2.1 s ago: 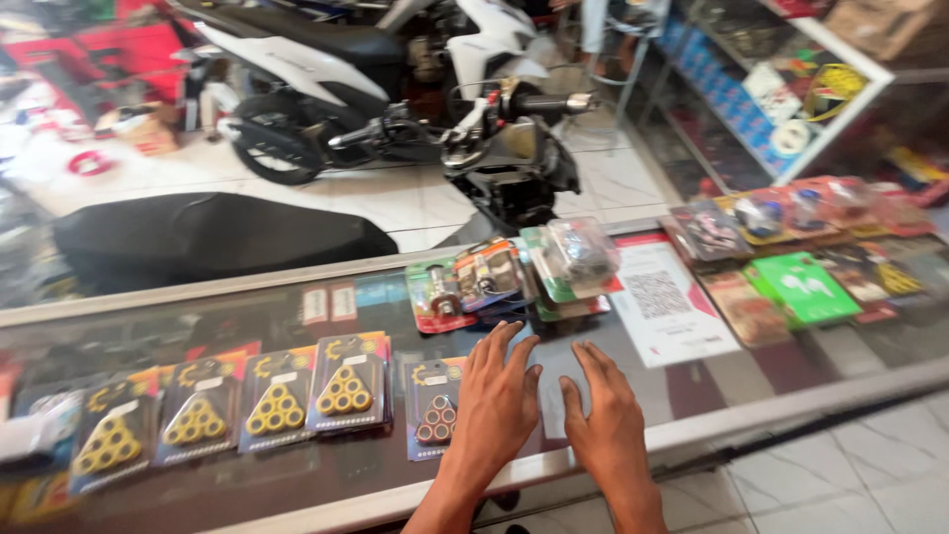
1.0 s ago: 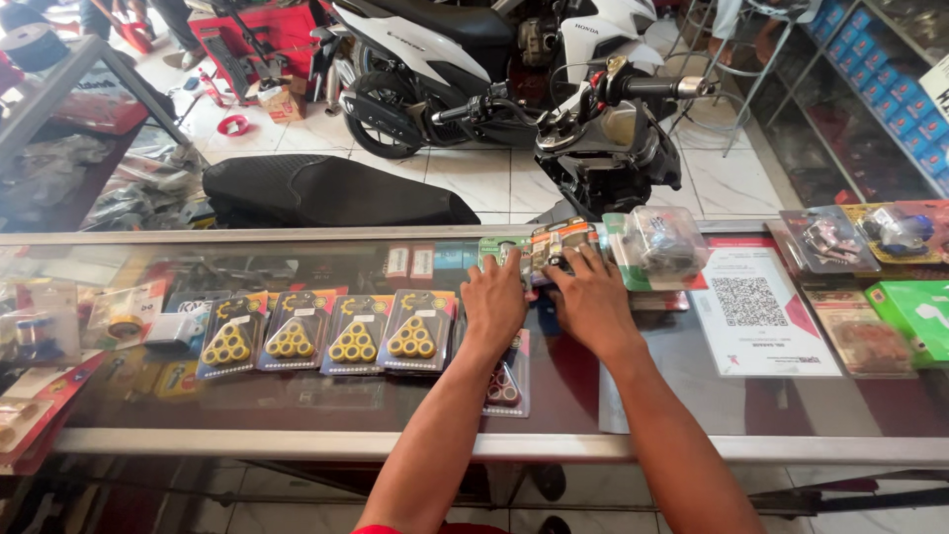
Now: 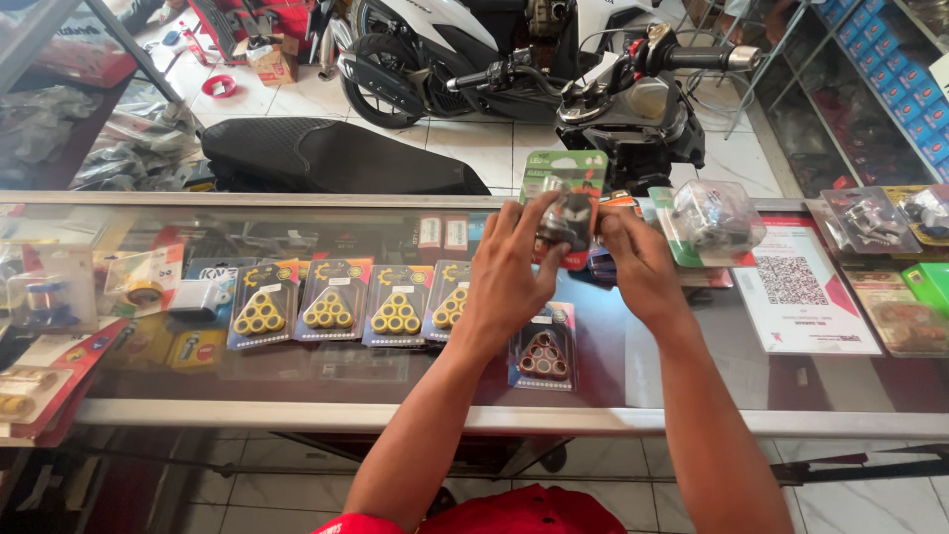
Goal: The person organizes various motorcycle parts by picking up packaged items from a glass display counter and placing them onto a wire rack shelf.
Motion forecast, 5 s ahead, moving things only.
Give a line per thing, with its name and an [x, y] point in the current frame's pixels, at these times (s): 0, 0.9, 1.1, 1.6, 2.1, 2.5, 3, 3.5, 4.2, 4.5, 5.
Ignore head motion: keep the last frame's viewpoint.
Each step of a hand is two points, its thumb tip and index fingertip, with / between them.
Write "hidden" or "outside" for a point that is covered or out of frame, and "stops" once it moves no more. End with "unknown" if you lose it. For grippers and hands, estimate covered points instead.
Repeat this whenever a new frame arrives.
green LED bulb blister pack: [564, 208] [643, 359] [673, 390] [808, 507] outside outside outside outside hidden hidden hidden
left hand: [562, 252]/[556, 189] [588, 341]/[602, 361] [618, 371]/[632, 383] [735, 471]/[736, 492] outside outside outside outside unknown
right hand: [607, 219]/[583, 219] [673, 371]/[656, 352] [702, 407]/[685, 387] [819, 525]/[801, 495] outside outside outside outside outside unknown

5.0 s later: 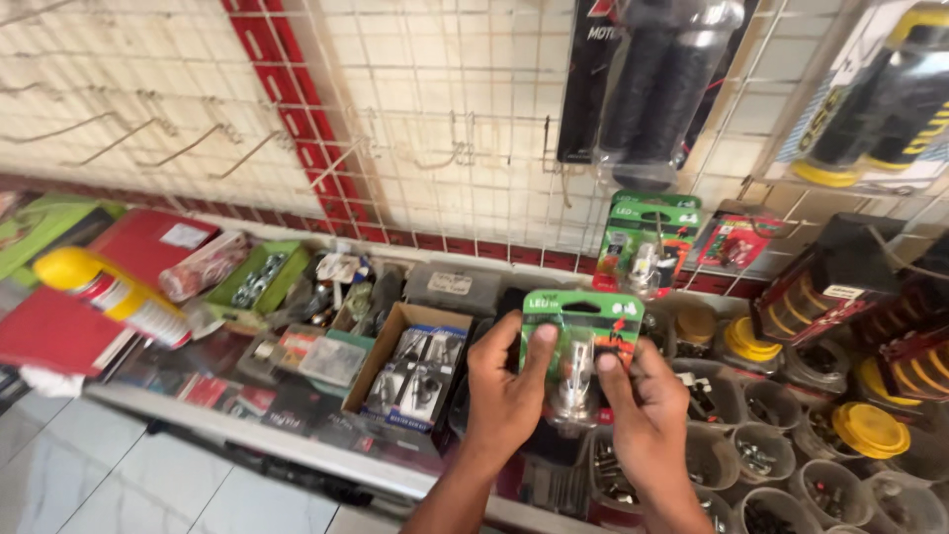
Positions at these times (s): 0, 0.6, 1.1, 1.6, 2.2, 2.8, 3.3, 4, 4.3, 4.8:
green LED bulb blister pack: [577, 356] [561, 249] [553, 208] [554, 191] [551, 187] [552, 186] [554, 187] [554, 187] [554, 187] hidden
left hand: [553, 326]/[547, 342] [539, 213]/[542, 229] [535, 172]/[531, 181] [541, 167]/[522, 177] [533, 174]/[508, 175] [526, 192]/[508, 186] [511, 236]/[498, 226] [515, 334]/[507, 298] [485, 375]/[470, 340] [382, 493]/[349, 470]
right hand: [606, 359]/[595, 347] [587, 252]/[582, 238] [574, 207]/[571, 197] [560, 219]/[604, 175] [536, 225]/[568, 177] [533, 235]/[569, 185] [534, 276]/[559, 221] [527, 356]/[531, 309] [498, 391]/[495, 343] [401, 484]/[383, 438]

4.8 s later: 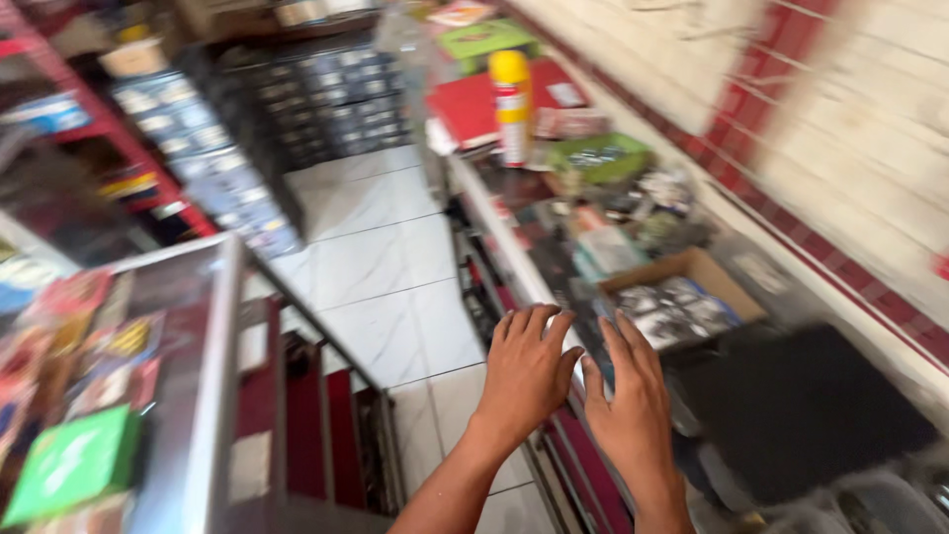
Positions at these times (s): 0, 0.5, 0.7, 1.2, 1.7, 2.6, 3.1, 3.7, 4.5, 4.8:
left hand: [574, 351]/[569, 316] [418, 474]/[398, 444] outside/[349, 505] outside outside outside outside outside outside outside
right hand: [589, 360]/[604, 319] [442, 480]/[432, 427] outside/[387, 483] outside outside outside outside outside outside outside

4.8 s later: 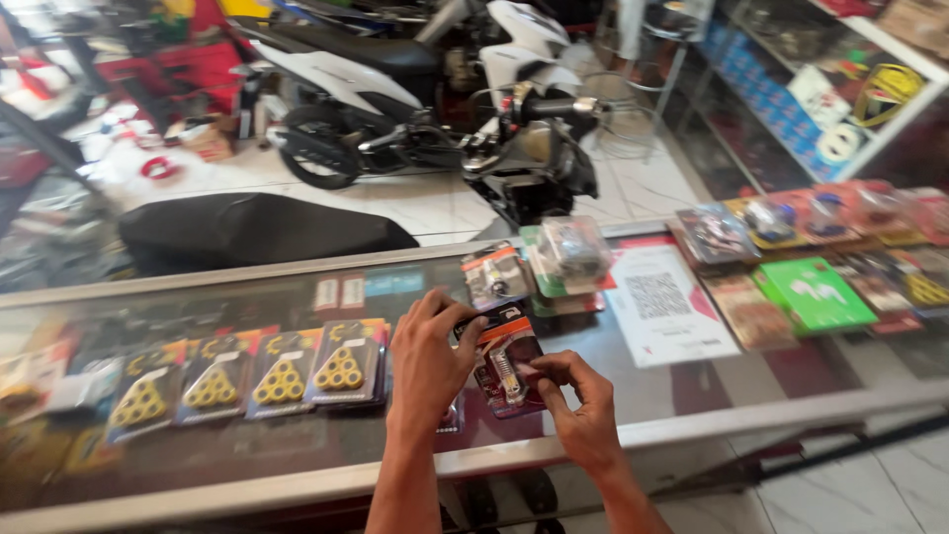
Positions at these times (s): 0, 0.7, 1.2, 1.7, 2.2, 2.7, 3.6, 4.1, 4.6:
black and orange Osram bulb pack: [506, 359] [654, 468] [729, 498] outside outside outside outside hidden hidden
left hand: [481, 321]/[475, 312] [628, 412]/[637, 405] [704, 432]/[713, 428] outside outside outside outside outside unknown
right hand: [539, 381]/[534, 367] [638, 483]/[634, 465] [704, 501]/[699, 503] outside outside outside outside outside unknown

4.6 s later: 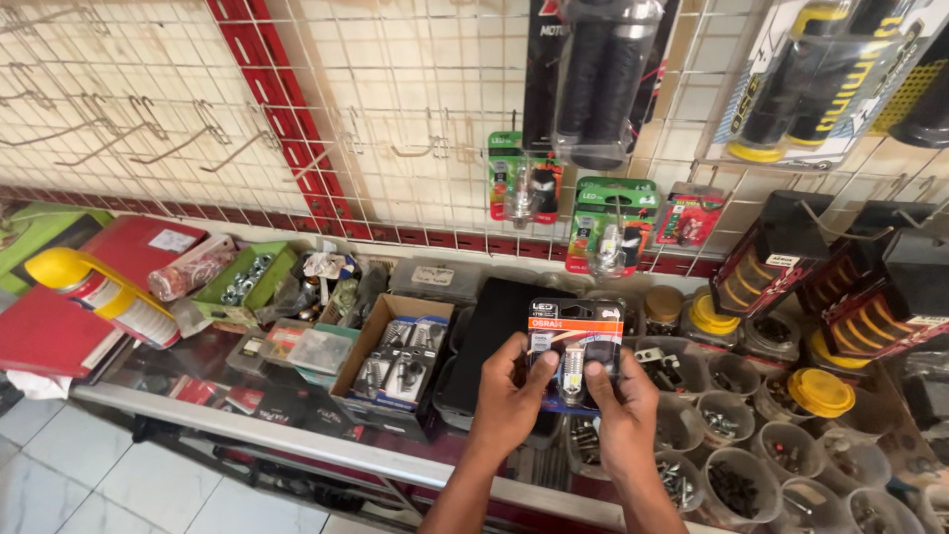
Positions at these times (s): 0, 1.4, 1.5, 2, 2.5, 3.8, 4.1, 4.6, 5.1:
black and orange Osram bulb pack: [574, 356] [496, 347] [496, 345] [500, 343] [501, 345] [421, 337] [419, 336] [413, 329] [413, 329]
left hand: [554, 354]/[553, 362] [479, 328]/[474, 329] [480, 328]/[475, 329] [486, 326]/[478, 325] [488, 331]/[468, 330] [402, 322]/[391, 310] [399, 322]/[387, 310] [475, 220]/[461, 192] [492, 193]/[487, 182]
right hand: [592, 365]/[585, 354] [511, 226]/[559, 189] [510, 230]/[554, 192] [519, 332]/[534, 307] [523, 338]/[535, 312] [431, 329]/[435, 302] [425, 337]/[427, 308] [498, 229]/[528, 191] [500, 214]/[531, 180]

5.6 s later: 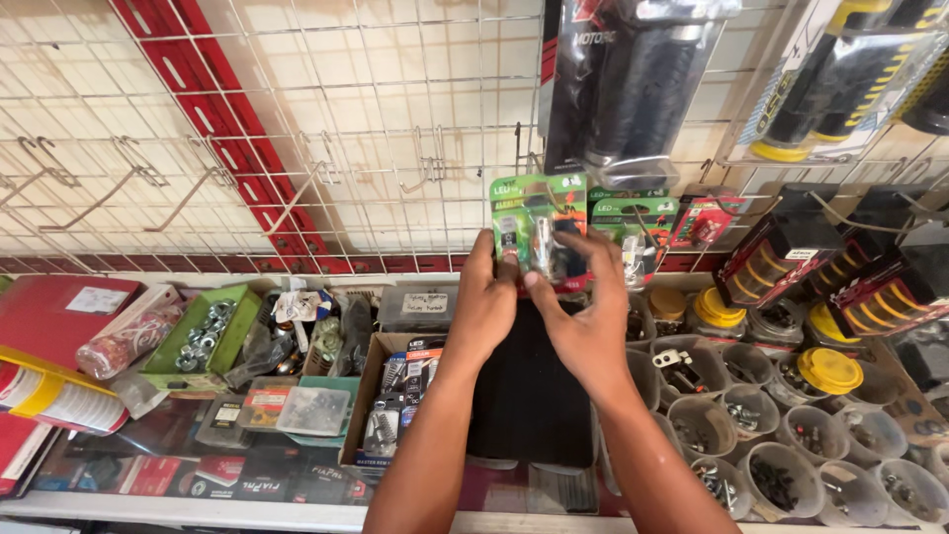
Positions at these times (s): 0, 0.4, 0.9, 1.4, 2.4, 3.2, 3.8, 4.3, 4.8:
green LED bulb blister pack: [540, 230] [549, 246] [566, 270] [666, 298] [645, 270] stops
black and orange Osram bulb pack: [423, 369] [423, 369] [423, 369] [423, 369] [423, 369] [423, 369] [433, 371] [507, 330] [567, 266]
left hand: [510, 256]/[519, 243] [512, 274]/[518, 257] [532, 287]/[538, 274] [627, 309]/[621, 293] [603, 277]/[597, 262] [540, 319]/[512, 295] [464, 380]/[397, 346] [550, 353]/[464, 306] [568, 284]/[515, 223]
right hand: [534, 277]/[561, 236] [542, 293]/[568, 256] [553, 328]/[589, 278] [667, 328]/[680, 302] [634, 285]/[661, 260] [652, 316]/[703, 291] [522, 371]/[525, 353] [548, 370]/[536, 342] [601, 295]/[583, 268]

